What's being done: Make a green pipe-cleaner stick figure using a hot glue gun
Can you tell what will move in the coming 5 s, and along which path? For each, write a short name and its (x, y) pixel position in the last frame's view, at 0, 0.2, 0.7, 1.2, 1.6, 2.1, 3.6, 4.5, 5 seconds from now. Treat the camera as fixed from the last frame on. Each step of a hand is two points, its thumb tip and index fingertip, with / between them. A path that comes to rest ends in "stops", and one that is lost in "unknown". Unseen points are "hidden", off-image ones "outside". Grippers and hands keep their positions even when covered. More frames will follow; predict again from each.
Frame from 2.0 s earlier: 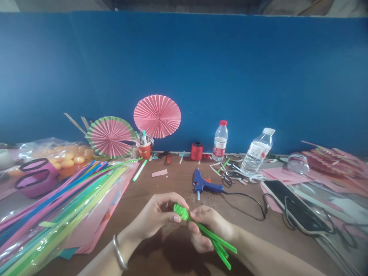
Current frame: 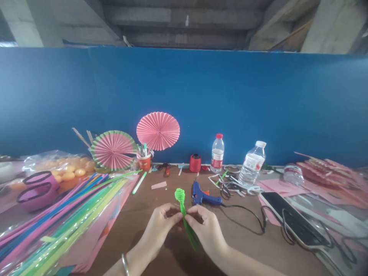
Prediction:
green pipe-cleaner figure with coiled head: (185, 219) (185, 219) (182, 223) (186, 225) (185, 225) (185, 226) (182, 223) (169, 215) (174, 218)
left hand: (185, 214)/(185, 214) (184, 214)/(183, 216) (185, 219)/(185, 213) (186, 223)/(185, 225) (186, 223)/(184, 226) (185, 223)/(184, 226) (185, 220)/(180, 223) (177, 206)/(178, 212) unknown
right hand: (187, 216)/(186, 218) (185, 218)/(184, 223) (182, 223)/(187, 224) (185, 227)/(189, 227) (185, 228)/(189, 228) (184, 227)/(189, 227) (182, 222)/(184, 229) (178, 234)/(181, 251) (178, 258)/(187, 260)

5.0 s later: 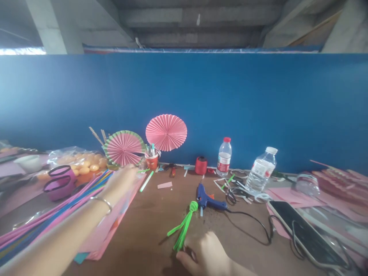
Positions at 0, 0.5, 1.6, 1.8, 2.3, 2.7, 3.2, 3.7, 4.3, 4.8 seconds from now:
green pipe-cleaner figure with coiled head: (186, 222) (186, 222) (186, 222) (186, 222) (186, 222) (186, 222) (178, 223) (176, 202) (178, 194) (178, 193)
single green pipe cleaner: hidden (128, 165) (187, 169) (187, 174) (189, 179) (191, 177) (198, 164) (192, 172) (176, 189) (178, 186)
right hand: (181, 258)/(190, 260) (174, 273)/(172, 237) (195, 173)/(190, 171) (194, 177)/(192, 179) (197, 182)/(194, 182) (197, 183)/(192, 181) (209, 173)/(205, 173) (198, 178)/(194, 178) (186, 192)/(181, 192) (187, 189)/(186, 196)

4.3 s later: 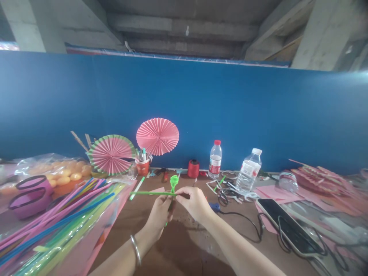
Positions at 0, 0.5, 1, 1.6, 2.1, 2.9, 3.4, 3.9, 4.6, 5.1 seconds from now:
green pipe-cleaner figure with coiled head: (171, 199) (172, 198) (172, 199) (172, 200) (163, 198) (159, 195) (160, 195) stops
single green pipe cleaner: (170, 194) (171, 191) (170, 193) (167, 193) (176, 194) (186, 191) stops
left hand: (173, 196)/(173, 200) (174, 196)/(174, 202) (174, 197)/(173, 203) (171, 191)/(174, 203) (164, 188)/(165, 197) (157, 186)/(162, 193) (159, 186)/(163, 194) (160, 187)/(164, 194) (160, 187)/(165, 194) (164, 187)/(165, 195)
right hand: (179, 196)/(175, 197) (180, 193)/(180, 200) (180, 196)/(178, 200) (179, 197)/(181, 203) (182, 197)/(182, 202) (191, 194)/(192, 198) (193, 193)/(193, 197) (194, 193)/(194, 196) (194, 192)/(194, 196) (187, 194)/(187, 196)

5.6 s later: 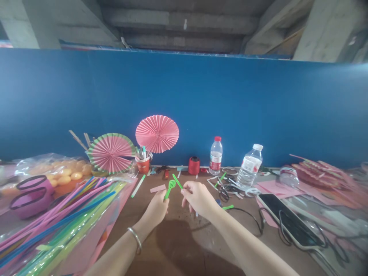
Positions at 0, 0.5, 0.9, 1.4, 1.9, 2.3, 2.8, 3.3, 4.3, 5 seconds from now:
single green pipe cleaner: (194, 195) (178, 220) (169, 212) (171, 218) (171, 205) (184, 203) (185, 204) (143, 188) hidden (171, 181)
black-handled scissors: (223, 192) (223, 192) (225, 185) (231, 187) (237, 180) (205, 166) (192, 172) (210, 165) (201, 171) (191, 182)
left hand: (171, 197)/(172, 193) (188, 193)/(189, 195) (177, 200)/(180, 193) (182, 202)/(184, 202) (186, 179)/(189, 175) (192, 168)/(190, 172) (188, 170)/(186, 175) (161, 159)/(158, 164) (151, 180)/(148, 179) (182, 170)/(181, 179)
right hand: (184, 191)/(182, 196) (187, 180)/(184, 178) (227, 188)/(230, 190) (232, 189)/(235, 189) (241, 179)/(238, 172) (207, 174)/(215, 166) (199, 174)/(202, 165) (212, 173)/(219, 163) (203, 177)/(210, 168) (186, 189)/(194, 194)

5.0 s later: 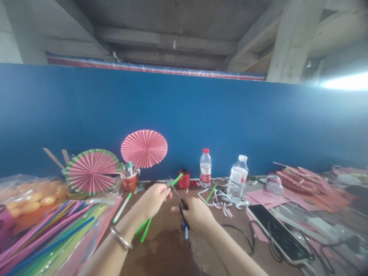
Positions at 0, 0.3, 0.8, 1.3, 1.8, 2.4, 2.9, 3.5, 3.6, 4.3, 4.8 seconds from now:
single green pipe cleaner: (158, 202) (156, 202) (157, 205) (156, 205) (147, 221) (182, 195) (182, 197) (171, 215) (172, 215) (172, 226) (137, 234)
black-handled scissors: (181, 201) (180, 205) (180, 204) (180, 203) (213, 194) hidden hidden hidden hidden hidden hidden
left hand: (170, 188)/(170, 199) (171, 193)/(166, 204) (172, 191)/(167, 204) (171, 191)/(167, 203) (169, 187)/(171, 194) (181, 199)/(184, 202) (182, 200)/(182, 195) (180, 196)/(181, 202) (181, 197)/(181, 205) (184, 203)/(182, 211) (170, 192)/(170, 195)
right hand: (175, 209)/(184, 213) (173, 211)/(184, 218) (177, 209)/(186, 224) (177, 209)/(182, 222) (211, 201)/(216, 199) (191, 185)/(189, 187) (190, 190)/(188, 194) (187, 197)/(186, 197) (187, 198)/(186, 198) (189, 203)/(190, 211) (184, 201)/(180, 189)

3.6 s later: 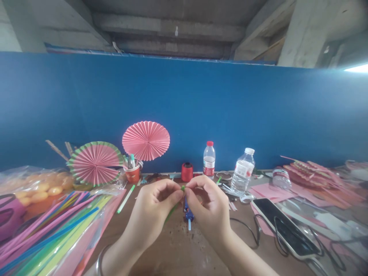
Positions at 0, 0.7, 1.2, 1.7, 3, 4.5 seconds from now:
green pipe-cleaner figure with coiled head: (142, 224) (142, 224) (142, 224) (142, 224) (142, 224) (174, 195)
single green pipe cleaner: (173, 209) (172, 220) (136, 228) (130, 205) (205, 202) (188, 186)
left hand: (182, 191)/(183, 198) (186, 196)/(184, 205) (170, 185)/(171, 188) (173, 196)/(174, 199) (166, 185)/(167, 186) (183, 185)/(183, 181)
right hand: (189, 192)/(188, 191) (192, 196)/(192, 205) (186, 195)/(181, 182) (178, 197)/(179, 197) (185, 187)/(184, 194) (187, 185)/(183, 185)

